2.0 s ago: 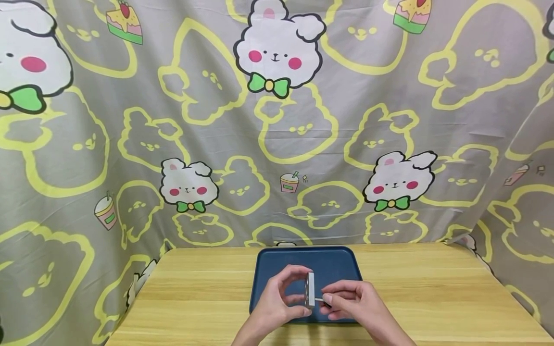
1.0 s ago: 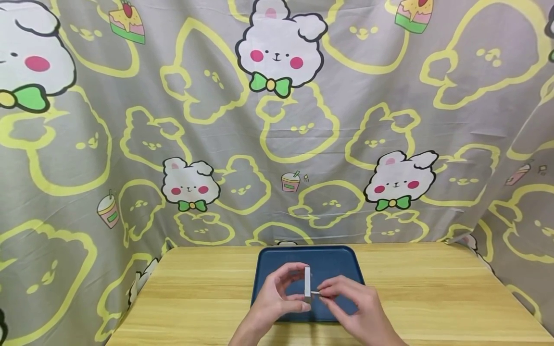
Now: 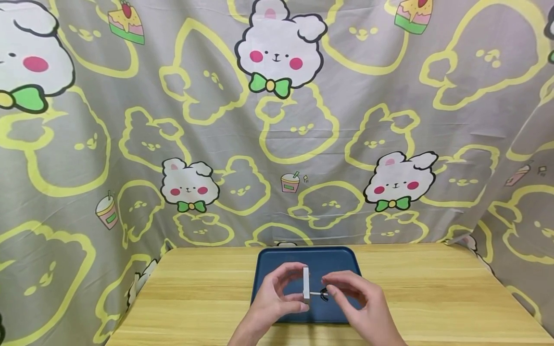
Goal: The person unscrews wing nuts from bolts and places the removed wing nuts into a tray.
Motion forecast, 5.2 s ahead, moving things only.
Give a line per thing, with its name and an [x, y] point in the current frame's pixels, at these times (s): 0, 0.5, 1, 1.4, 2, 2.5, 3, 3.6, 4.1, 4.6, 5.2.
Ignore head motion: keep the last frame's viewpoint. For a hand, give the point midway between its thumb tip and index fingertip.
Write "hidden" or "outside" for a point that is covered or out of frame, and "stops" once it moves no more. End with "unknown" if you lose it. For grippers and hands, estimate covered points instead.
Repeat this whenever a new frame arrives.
right hand: [325, 286] [327, 289] [324, 296] [324, 297] [322, 297] [322, 300] [322, 302] [331, 281] [326, 290] [325, 296] [324, 297]

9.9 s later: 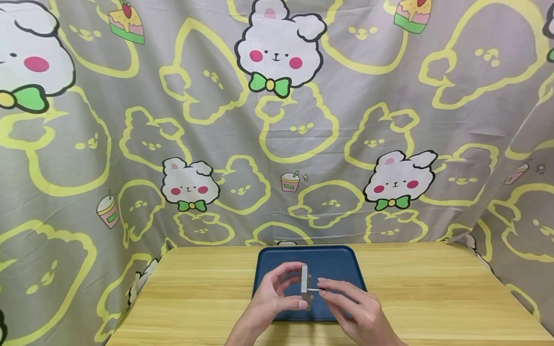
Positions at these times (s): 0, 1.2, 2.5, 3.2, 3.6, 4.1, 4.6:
right hand: [322, 303] [325, 289] [323, 294] [323, 302] [325, 291] [329, 283] [326, 290]

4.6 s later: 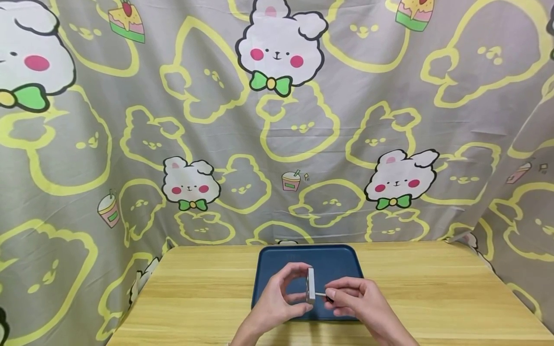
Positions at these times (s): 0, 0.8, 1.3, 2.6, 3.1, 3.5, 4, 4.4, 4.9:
right hand: [327, 290] [327, 292] [324, 295] [328, 283] [325, 289] [325, 291] [325, 293] [322, 297] [322, 302]

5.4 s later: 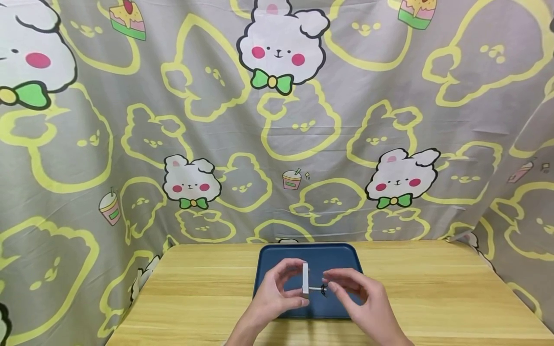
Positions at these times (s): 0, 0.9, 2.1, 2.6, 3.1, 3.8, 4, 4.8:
right hand: [327, 282] [325, 292] [323, 297] [323, 298] [330, 280] [326, 292] [326, 293] [322, 297]

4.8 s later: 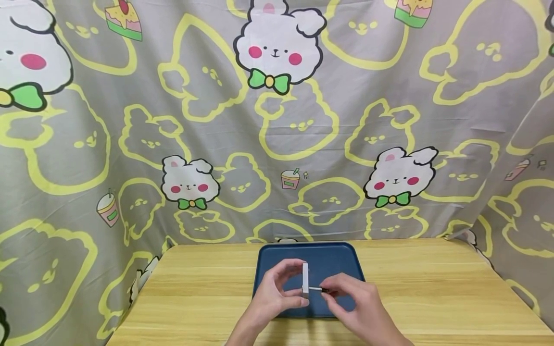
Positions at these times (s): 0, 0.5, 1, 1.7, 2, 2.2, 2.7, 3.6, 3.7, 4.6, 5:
right hand: [321, 296] [321, 299] [328, 281] [327, 288] [327, 290] [326, 291] [323, 292] [320, 300] [320, 299] [326, 289] [325, 292]

